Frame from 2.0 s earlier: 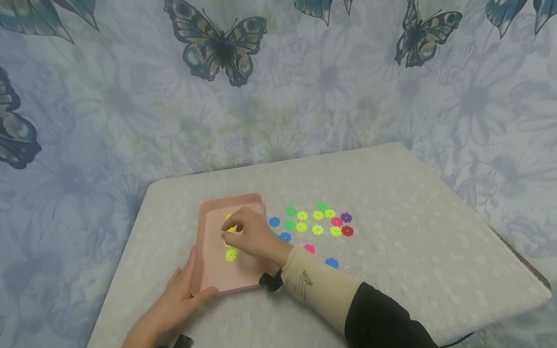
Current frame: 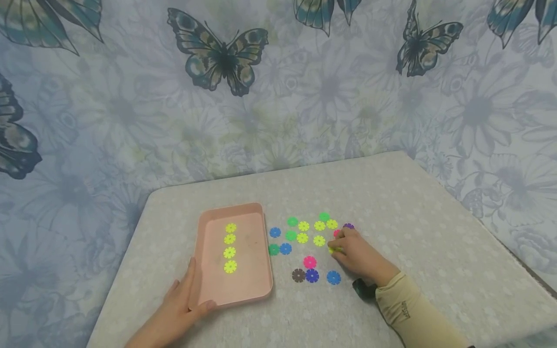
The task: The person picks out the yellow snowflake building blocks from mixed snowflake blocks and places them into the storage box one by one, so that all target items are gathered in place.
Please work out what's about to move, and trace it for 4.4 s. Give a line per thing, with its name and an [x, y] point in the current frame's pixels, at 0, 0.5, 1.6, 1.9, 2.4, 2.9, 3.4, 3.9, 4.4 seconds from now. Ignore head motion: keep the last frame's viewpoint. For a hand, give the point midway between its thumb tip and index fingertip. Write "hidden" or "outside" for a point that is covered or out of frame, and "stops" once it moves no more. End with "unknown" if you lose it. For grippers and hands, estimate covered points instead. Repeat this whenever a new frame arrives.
yellow snowflake block: [333, 250] [334, 251] [334, 250] [335, 251] [335, 252] [335, 245] [265, 234] [220, 253] [222, 277]
right hand: [324, 251] [324, 252] [324, 253] [326, 253] [326, 254] [323, 246] [253, 236] [209, 253] [217, 279]

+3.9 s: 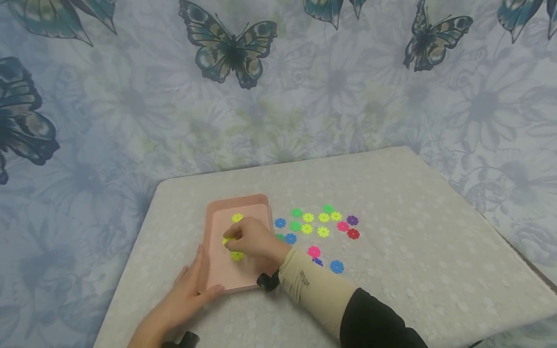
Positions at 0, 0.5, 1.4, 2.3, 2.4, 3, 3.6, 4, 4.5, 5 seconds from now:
yellow snowflake block: [228, 241] [230, 264] [227, 245] [228, 248] [229, 251] hidden hidden hidden [250, 256] [254, 254]
right hand: [217, 241] [224, 266] [219, 247] [220, 251] [222, 253] [237, 258] [246, 257] [245, 257] [245, 256] [239, 239]

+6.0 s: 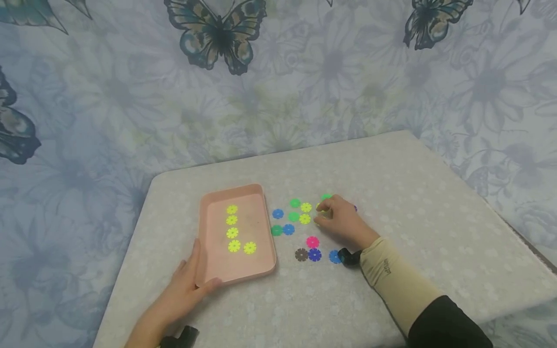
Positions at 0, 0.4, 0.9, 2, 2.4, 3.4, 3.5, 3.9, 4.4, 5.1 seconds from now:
yellow snowflake block: [321, 222] [320, 221] [320, 222] [321, 225] [322, 225] [238, 204] [239, 207] [242, 214] [242, 228] [247, 231]
right hand: [309, 216] [308, 222] [308, 223] [314, 229] [311, 225] [227, 205] [227, 207] [232, 215] [239, 228] [241, 231]

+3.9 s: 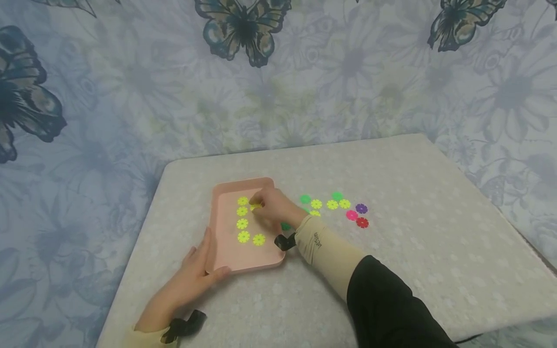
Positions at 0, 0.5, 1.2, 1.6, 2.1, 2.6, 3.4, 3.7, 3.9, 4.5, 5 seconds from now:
yellow snowflake block: [255, 207] [254, 220] [258, 223] stops
right hand: [245, 207] [251, 220] [253, 223] [255, 222] [249, 204] [299, 204] [307, 221] [309, 223] [309, 221] [312, 217] [315, 221]

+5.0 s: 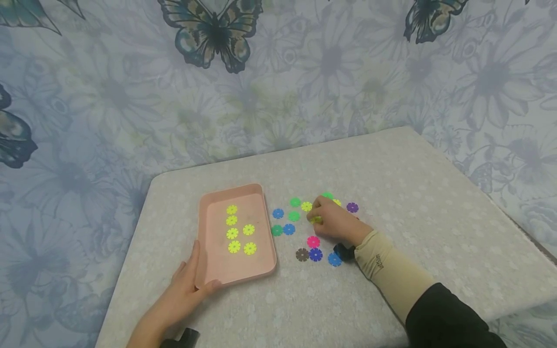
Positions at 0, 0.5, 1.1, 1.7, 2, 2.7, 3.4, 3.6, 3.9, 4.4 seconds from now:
yellow snowflake block: [315, 219] [318, 220] [319, 219] [242, 190] [236, 201] [246, 219] stops
right hand: [305, 224] [310, 224] [314, 223] [233, 193] [226, 202] [238, 220] [234, 215] [241, 191] [283, 193] [300, 207]

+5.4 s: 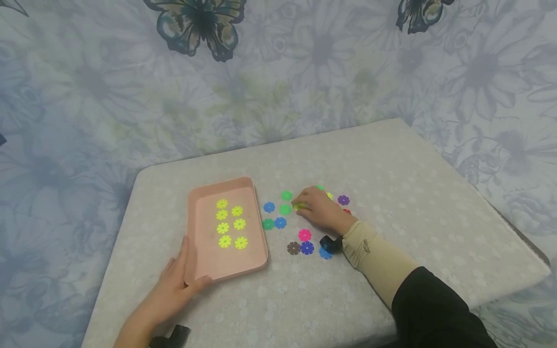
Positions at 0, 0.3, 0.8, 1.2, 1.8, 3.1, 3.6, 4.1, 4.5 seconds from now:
yellow snowflake block: [298, 207] [300, 210] [300, 211] [299, 212] [300, 214] [262, 192] [197, 232] [202, 237] [201, 240]
right hand: [287, 208] [288, 214] [290, 215] [291, 215] [292, 215] [250, 196] [188, 232] [197, 239] [199, 239]

